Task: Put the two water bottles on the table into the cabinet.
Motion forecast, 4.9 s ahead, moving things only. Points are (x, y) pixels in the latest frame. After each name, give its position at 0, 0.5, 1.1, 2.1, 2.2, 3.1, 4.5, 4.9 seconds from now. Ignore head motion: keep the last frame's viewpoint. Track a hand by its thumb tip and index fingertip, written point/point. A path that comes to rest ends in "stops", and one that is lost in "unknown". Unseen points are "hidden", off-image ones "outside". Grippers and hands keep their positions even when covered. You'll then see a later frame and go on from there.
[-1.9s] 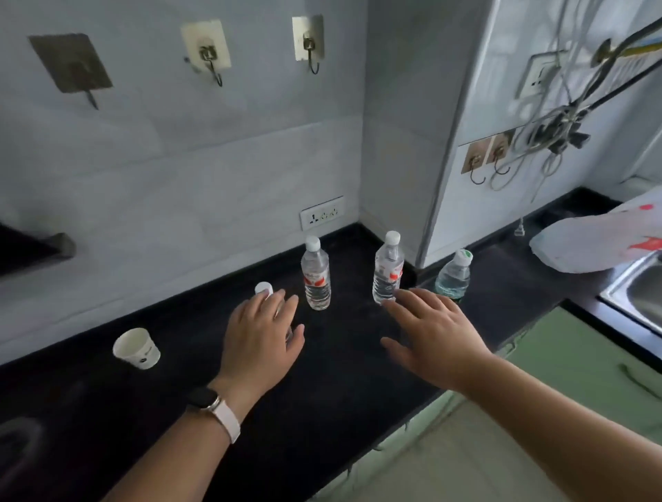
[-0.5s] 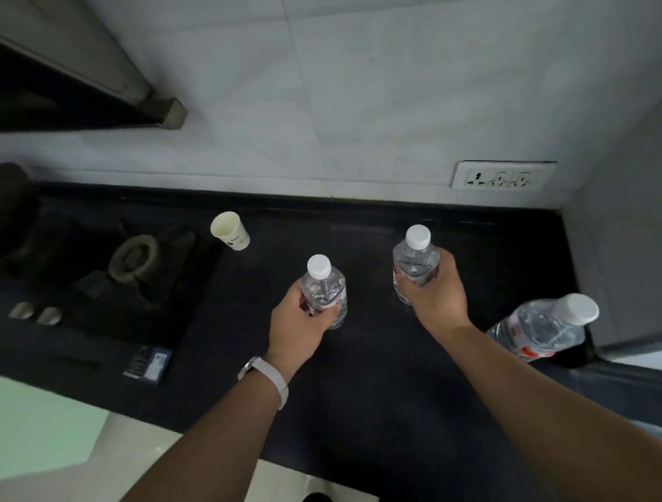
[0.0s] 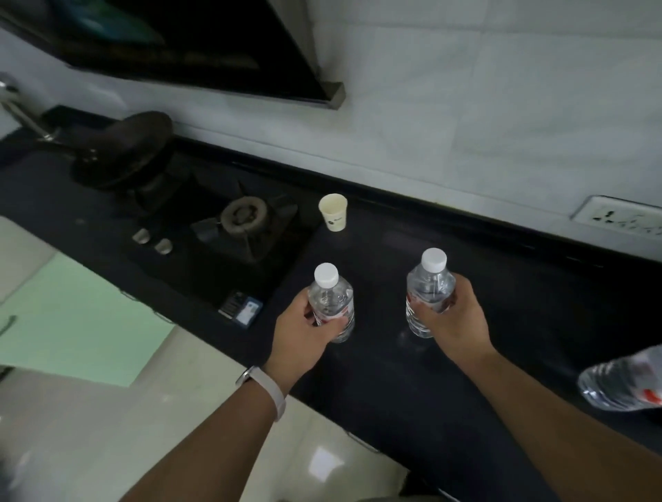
clear water bottle with red and white label: (332, 304) (52, 376) outside outside outside outside outside outside
clear water bottle with red and white label: (429, 293) (184, 334) outside outside outside outside outside outside
left hand: (345, 321)/(328, 289) (103, 377)/(75, 355) outside outside outside outside outside outside
right hand: (412, 302)/(436, 280) (165, 350)/(192, 311) outside outside outside outside outside outside

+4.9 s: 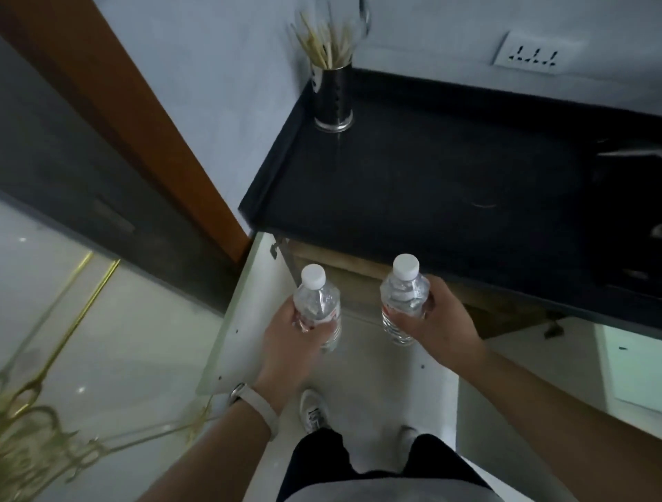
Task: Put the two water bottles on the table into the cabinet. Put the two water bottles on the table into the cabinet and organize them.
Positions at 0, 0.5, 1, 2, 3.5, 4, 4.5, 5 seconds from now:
clear water bottle with red and white label: (318, 307) (313, 296) (340, 301) (311, 246) (312, 242) (312, 242) hidden hidden
clear water bottle with red and white label: (404, 300) (387, 299) (388, 310) (358, 252) (360, 248) (360, 248) hidden hidden
left hand: (332, 325)/(319, 303) (326, 312)/(315, 292) (349, 312)/(340, 298) (320, 246)/(308, 236) (328, 264)/(318, 249) (351, 300)/(344, 280) (359, 318)/(351, 296) (431, 264)/(432, 226)
right hand: (387, 314)/(407, 285) (371, 307)/(393, 288) (379, 319)/(390, 305) (352, 256)/(359, 239) (363, 266)/(369, 248) (367, 298)/(371, 285) (397, 323)/(398, 305) (478, 275)/(487, 240)

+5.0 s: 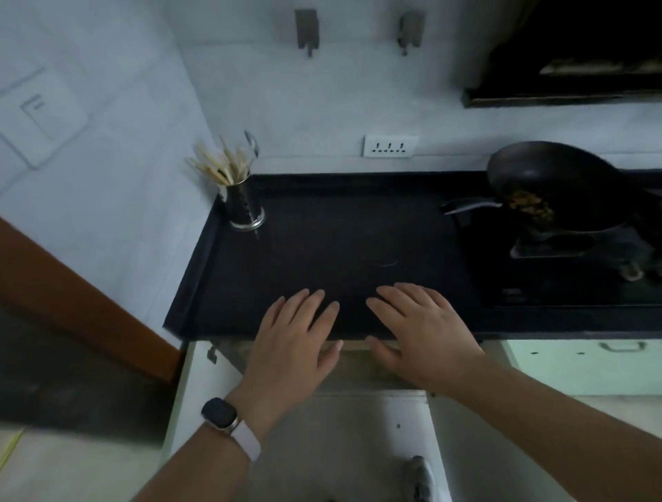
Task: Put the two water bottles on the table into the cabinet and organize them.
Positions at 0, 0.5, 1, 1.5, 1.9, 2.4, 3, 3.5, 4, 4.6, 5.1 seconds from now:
left hand: (336, 341)/(331, 307) (454, 337)/(463, 295) outside outside unknown
right hand: (372, 341)/(375, 308) (522, 385)/(540, 338) outside unknown

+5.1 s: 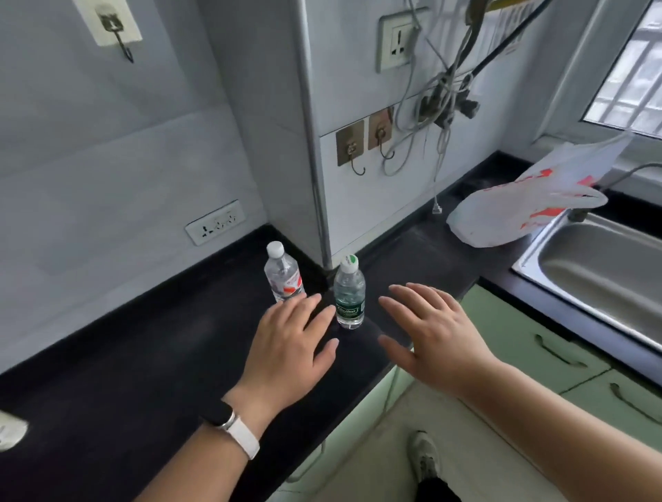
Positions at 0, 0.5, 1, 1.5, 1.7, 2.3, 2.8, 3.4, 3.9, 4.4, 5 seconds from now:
clear water bottle with red and white label: (284, 277) (284, 277) (284, 277) (283, 277) (282, 277) (287, 290) (275, 362) outside hidden hidden hidden
water bottle with dark green label and white cap: (350, 294) (350, 294) (350, 294) (343, 286) (340, 284) (337, 277) (303, 308) outside outside hidden hidden
left hand: (331, 339)/(326, 308) (307, 297)/(293, 288) (291, 291)/(273, 293) (301, 279)/(280, 271) (298, 279)/(279, 270) (305, 285)/(287, 280) (296, 347)/(269, 348) outside unknown
right hand: (383, 339)/(385, 303) (381, 295)/(375, 274) (356, 297)/(353, 271) (338, 298)/(339, 275) (334, 295)/(336, 274) (334, 282)/(331, 266) (307, 311)/(295, 300) outside outside unknown

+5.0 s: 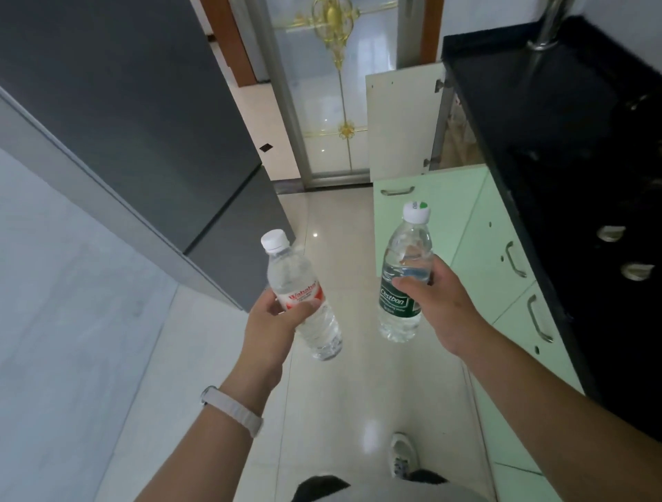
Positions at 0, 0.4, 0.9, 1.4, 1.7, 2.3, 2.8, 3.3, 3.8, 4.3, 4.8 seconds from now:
clear water bottle with red and white label: (302, 296) (293, 231) (254, 156) (258, 126) (280, 101) (343, 50) (391, 36) (405, 44) (416, 62) (433, 81) (436, 133)
water bottle with dark green label and white cap: (405, 273) (383, 210) (319, 147) (305, 114) (322, 93) (378, 48) (412, 46) (409, 43) (416, 65) (431, 88) (431, 135)
left hand: (319, 305)/(308, 290) (307, 240)/(298, 232) (267, 163)/(267, 163) (269, 137)/(267, 132) (290, 112)/(287, 109) (347, 65)/(347, 58) (392, 53)/(397, 49) (403, 61)/(412, 57) (410, 77)/(423, 81) (423, 101)/(436, 97) (425, 147)/(438, 147)
right hand: (393, 283)/(396, 261) (374, 220)/(377, 206) (315, 159)/(322, 147) (304, 125)/(311, 115) (319, 104)/(326, 97) (374, 62)/(381, 54) (409, 56)/(423, 57) (407, 57)/(417, 56) (413, 81)/(423, 79) (427, 101)/(435, 104) (428, 146)/(434, 149)

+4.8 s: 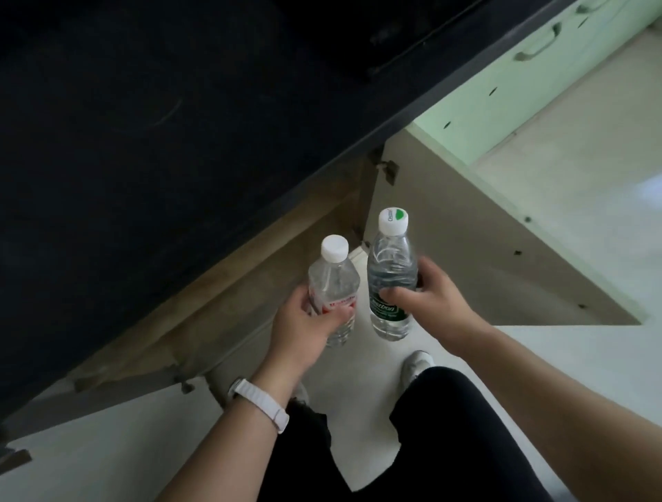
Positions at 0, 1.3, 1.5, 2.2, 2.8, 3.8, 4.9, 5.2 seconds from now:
clear water bottle with red and white label: (334, 291) (271, 208) (264, 196) (261, 184) (273, 151) (275, 160) stops
water bottle with dark green label and white cap: (392, 275) (328, 195) (315, 184) (311, 163) (313, 130) (311, 145) stops
water bottle with green cap and green-white label: hidden (169, 212) (169, 212) (169, 212) (169, 212) (169, 212) (183, 208) (219, 190)
clear water bottle with red and white label: hidden (159, 253) (159, 253) (159, 253) (159, 253) (159, 253) (151, 239) (160, 231)
left hand: (354, 312)/(336, 284) (285, 217)/(271, 193) (283, 207)/(263, 182) (288, 213)/(259, 190) (292, 180)/(272, 163) (233, 255)/(213, 243) (184, 248)/(145, 247) (193, 238)/(160, 239)
right hand: (381, 291)/(387, 269) (319, 204)/(324, 189) (306, 193)/(310, 175) (297, 204)/(327, 173) (303, 173)/(321, 144) (258, 222)/(260, 197) (193, 234)/(199, 205) (227, 219)/(233, 190)

